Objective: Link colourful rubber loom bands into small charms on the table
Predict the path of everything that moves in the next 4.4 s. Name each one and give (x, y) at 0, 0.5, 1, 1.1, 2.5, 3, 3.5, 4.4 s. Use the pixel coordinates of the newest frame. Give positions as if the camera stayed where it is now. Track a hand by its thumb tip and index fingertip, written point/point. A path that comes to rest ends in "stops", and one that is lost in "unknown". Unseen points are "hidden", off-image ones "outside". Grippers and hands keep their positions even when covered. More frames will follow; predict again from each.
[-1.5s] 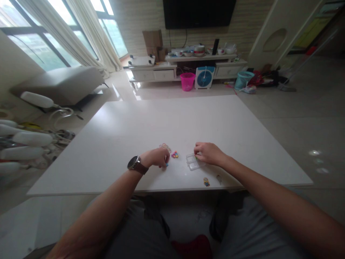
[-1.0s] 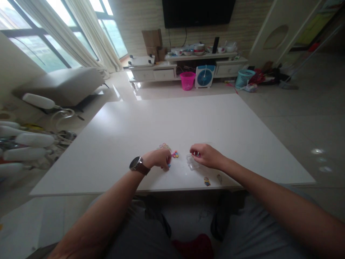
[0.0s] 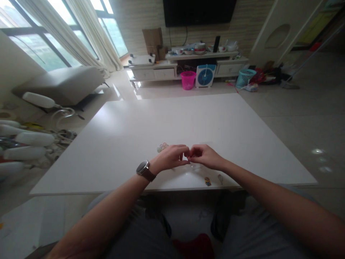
small peach-pink bead: (189, 158) (183, 155) hidden hidden hidden hidden hidden hidden
left hand: (190, 163)/(188, 159) (182, 157)/(183, 157) (164, 166)/(168, 167) (165, 167)/(169, 167) (172, 170)/(174, 168) stops
right hand: (188, 160)/(190, 158) (188, 157)/(190, 156) (191, 155)/(192, 154) (191, 155)/(192, 154) (199, 153)/(200, 155) (199, 153)/(199, 154) (199, 154)/(198, 154) (199, 152)/(198, 151)

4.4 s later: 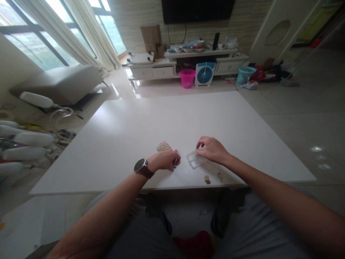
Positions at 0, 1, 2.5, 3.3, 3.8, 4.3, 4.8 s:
small teal bead: hidden (190, 153) (177, 166) stops
left hand: (172, 168)/(175, 167) (187, 155)/(188, 154) (171, 166)/(173, 165) (175, 170)/(178, 167) (171, 162)/(170, 160) (172, 174)/(174, 169) (170, 182)/(176, 174)
right hand: (198, 150)/(197, 150) (191, 154)/(191, 154) (180, 165)/(178, 166) (201, 143)/(202, 142) (208, 152)/(204, 152) (199, 156)/(200, 159) (201, 156)/(200, 156)

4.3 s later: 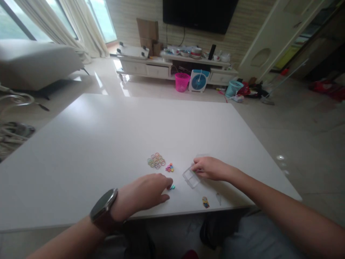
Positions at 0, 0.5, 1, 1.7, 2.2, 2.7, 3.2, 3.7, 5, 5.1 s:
small lime-green bead: hidden hidden hidden (188, 180) (185, 182) (164, 183) (162, 181) (167, 183) hidden hidden
left hand: (166, 197)/(169, 190) (165, 209)/(171, 197) (165, 213)/(170, 201) (182, 179)/(181, 173) (188, 185)/(186, 181) (162, 182)/(162, 186) (162, 178)/(163, 182) (164, 180)/(164, 184) (171, 182)/(172, 184) (171, 181)/(173, 184)
right hand: (197, 173)/(198, 176) (199, 173)/(198, 173) (198, 166)/(202, 168) (189, 184)/(188, 182) (188, 186)/(186, 184) (192, 180)/(190, 179) (193, 180)/(189, 182) stops

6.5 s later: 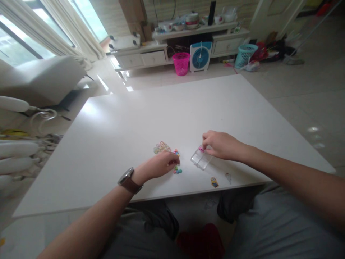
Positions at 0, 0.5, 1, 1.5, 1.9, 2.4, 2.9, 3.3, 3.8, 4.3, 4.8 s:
small magenta bead: hidden hidden hidden hidden (200, 148) (190, 156) (186, 158) (183, 163) (182, 165) stops
left hand: (176, 164)/(178, 168) (177, 166)/(181, 169) (178, 159)/(180, 163) (179, 160)/(180, 164) (180, 162)/(181, 166) (193, 159)/(188, 155) (188, 161)/(186, 152) (183, 166)/(183, 155) (183, 166)/(183, 154) (171, 167)/(174, 163) (170, 172)/(174, 166)
right hand: (204, 149)/(205, 151) (202, 148)/(205, 150) (199, 145)/(203, 148) (202, 148)/(204, 150) (201, 148)/(202, 150) (190, 159)/(191, 160) (186, 161)/(186, 161) (185, 165)/(178, 166) (183, 166)/(180, 167) (184, 164)/(185, 163) (184, 167)/(183, 168)

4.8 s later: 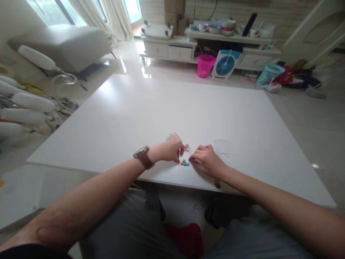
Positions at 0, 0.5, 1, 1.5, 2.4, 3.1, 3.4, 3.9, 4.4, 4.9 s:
small purple-pink bead: hidden hidden hidden (212, 152) (210, 148) (202, 152) (200, 153) (182, 154) (181, 157) (183, 157)
left hand: (178, 162)/(182, 158) (179, 163)/(183, 160) (179, 163)/(183, 160) (183, 164)/(185, 159) (186, 155)/(188, 155) (200, 155)/(199, 151) (202, 157)/(200, 156) (184, 155)/(183, 157) (181, 155)/(183, 156) (181, 157)/(184, 159)
right hand: (192, 161)/(191, 163) (192, 164)/(188, 164) (194, 162)/(189, 162) (214, 150)/(214, 153) (211, 148)/(213, 151) (201, 149)/(201, 147) (198, 153)/(199, 149) (203, 150)/(203, 151) (206, 152)/(205, 152) (206, 153)/(204, 155)

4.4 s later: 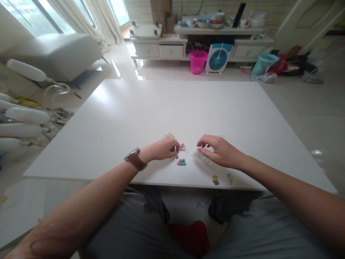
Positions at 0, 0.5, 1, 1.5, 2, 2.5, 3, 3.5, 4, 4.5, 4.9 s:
thin rubber loom band: hidden hidden hidden hidden hidden hidden hidden hidden hidden (174, 139) (185, 141)
left hand: (176, 155)/(178, 156) (177, 157)/(179, 159) (178, 156)/(180, 158) (181, 157)/(182, 161) (175, 139)/(175, 143) (172, 130)/(174, 126) (165, 119)/(157, 108) (173, 141)/(172, 125) (175, 142)/(175, 140) (174, 136)/(174, 138) (186, 140)/(185, 141)
right hand: (200, 150)/(199, 150) (200, 151)/(199, 153) (199, 152)/(198, 154) (199, 153)/(198, 155) (211, 144)/(209, 144) (212, 153)/(208, 151) (223, 160)/(213, 147) (224, 163)/(214, 154) (213, 164)/(203, 157) (212, 157)/(205, 153) (207, 156)/(203, 152)

